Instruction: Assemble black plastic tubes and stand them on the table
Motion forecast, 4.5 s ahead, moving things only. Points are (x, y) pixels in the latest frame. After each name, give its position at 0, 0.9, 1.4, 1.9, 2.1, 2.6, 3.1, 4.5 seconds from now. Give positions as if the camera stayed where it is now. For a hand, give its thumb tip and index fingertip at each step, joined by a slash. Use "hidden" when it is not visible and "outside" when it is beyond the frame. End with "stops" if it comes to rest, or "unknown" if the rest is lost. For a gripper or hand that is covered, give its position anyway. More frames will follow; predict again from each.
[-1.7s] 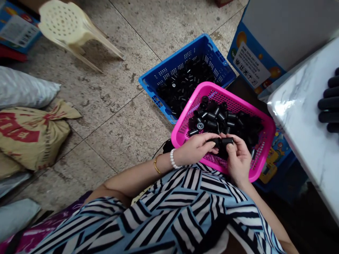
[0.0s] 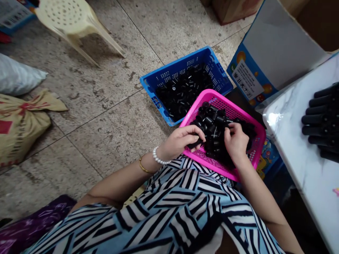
black plastic tube: (194, 142) (210, 131) (207, 131) (202, 132) (215, 131) (184, 139) (184, 137) (204, 150)
left hand: (199, 140)/(202, 140) (214, 137)/(214, 130) (214, 140)/(208, 135) (216, 137)/(213, 131) (224, 140)/(225, 130) (199, 143)/(192, 142) (200, 140)/(199, 134) (214, 156)/(219, 145)
right hand: (227, 129)/(230, 125) (263, 183)/(261, 178) (212, 132)/(216, 139) (257, 202)/(258, 206) (256, 184)/(254, 182) (222, 136)/(218, 133) (213, 145)/(212, 140) (219, 134)/(222, 131)

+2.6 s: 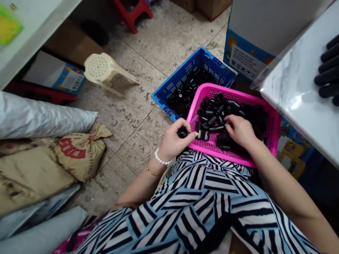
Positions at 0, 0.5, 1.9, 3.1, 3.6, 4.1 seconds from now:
black plastic tube: (182, 132) (183, 130) (206, 139) (211, 138) (212, 138) (228, 131)
black plastic tube: hidden hidden hidden (223, 134) (227, 130) (246, 126)
left hand: (197, 132)/(190, 133) (198, 130)/(196, 125) (216, 143)/(219, 131) (216, 139)/(220, 131) (218, 140)/(221, 131) (236, 136)/(238, 128)
right hand: (226, 124)/(222, 122) (219, 135)/(217, 130) (222, 122)/(225, 119) (220, 140)/(214, 128) (224, 133)/(223, 118) (244, 128)/(249, 109)

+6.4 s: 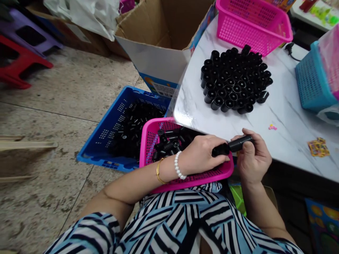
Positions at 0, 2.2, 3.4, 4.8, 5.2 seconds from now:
black plastic tube: (240, 143) hidden (217, 154) (199, 164) (199, 163)
black plastic tube: hidden hidden (199, 159) (183, 162) (183, 162)
left hand: (228, 157)/(230, 147) (208, 96)/(199, 88) (200, 163)/(202, 152) (187, 165)/(183, 159) (187, 166)/(183, 160)

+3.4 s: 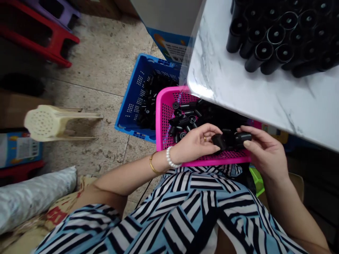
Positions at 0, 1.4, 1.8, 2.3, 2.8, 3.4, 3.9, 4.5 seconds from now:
black plastic tube: (243, 138) (217, 147) (218, 146) (217, 144) hidden hidden hidden hidden
black plastic tube: (219, 142) (199, 143) (199, 144) (198, 143) (198, 149) hidden hidden (188, 121)
black plastic tube: hidden hidden hidden hidden hidden (218, 127) (231, 140) (216, 134)
left hand: (219, 147)/(222, 134) (204, 148)/(199, 139) (203, 149)/(199, 140) (202, 148)/(200, 140) (207, 151)/(210, 143) (194, 140)/(192, 139) (208, 147)/(206, 138) (191, 122)/(191, 117)
right hand: (241, 143)/(244, 128) (217, 153)/(214, 139) (218, 152)/(215, 137) (216, 150)/(214, 137) (203, 158)/(199, 137) (213, 132)/(216, 130) (225, 142)/(226, 140) (213, 137)/(210, 125)

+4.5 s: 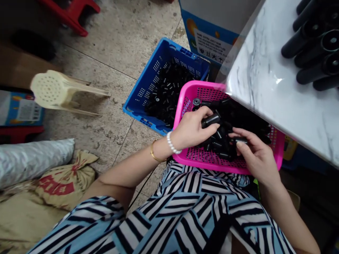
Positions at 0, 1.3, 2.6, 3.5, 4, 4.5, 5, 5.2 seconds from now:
black plastic tube: (211, 121) hidden (198, 131) (191, 133) (201, 142) (207, 153) (299, 103) (294, 92)
black plastic tube: hidden hidden (213, 129) (202, 128) (214, 141) hidden hidden hidden
black plastic tube: (240, 141) (240, 140) hidden hidden hidden (224, 146) (329, 125) (337, 104)
left hand: (215, 123)/(214, 117) (218, 134)/(219, 136) (211, 137)/(207, 127) (207, 138)/(208, 133) (214, 147)/(215, 137) (224, 161)/(222, 142) (321, 130)/(277, 100) (297, 109)/(284, 81)
right hand: (237, 144)/(234, 131) (235, 146)/(239, 131) (213, 131)/(219, 122) (215, 147)/(217, 142) (220, 147)/(218, 139) (223, 148)/(218, 136) (315, 129)/(326, 121) (322, 112)/outside

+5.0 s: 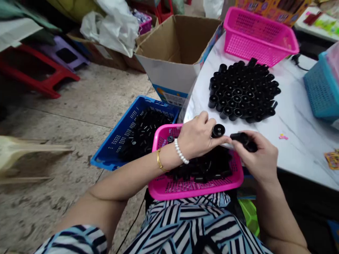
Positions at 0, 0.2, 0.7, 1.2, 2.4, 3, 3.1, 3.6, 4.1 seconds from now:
black plastic tube: (218, 131) (219, 124) (211, 119) (211, 119) (211, 119) hidden hidden hidden hidden
black plastic tube: hidden hidden (200, 108) (206, 113) (209, 111) (209, 108) stops
black plastic tube: (238, 138) (242, 126) (242, 126) (242, 126) (238, 121) stops
black plastic tube: (251, 145) (251, 134) (270, 123) (253, 121) (249, 119) hidden hidden hidden hidden
left hand: (230, 142)/(211, 130) (226, 132)/(214, 119) (204, 114)/(205, 102) (209, 115)/(211, 107) (213, 119)/(209, 99) (183, 166)/(183, 154) (179, 178)/(181, 169) (186, 175)/(184, 167) (191, 174)/(195, 164)
right hand: (233, 141)/(237, 136) (237, 131)/(246, 123) (259, 127)/(272, 111) (249, 125)/(261, 111) (233, 126)/(249, 123) (217, 166)/(216, 159) (213, 168)/(212, 163) (203, 163)/(199, 156) (199, 168)/(199, 161)

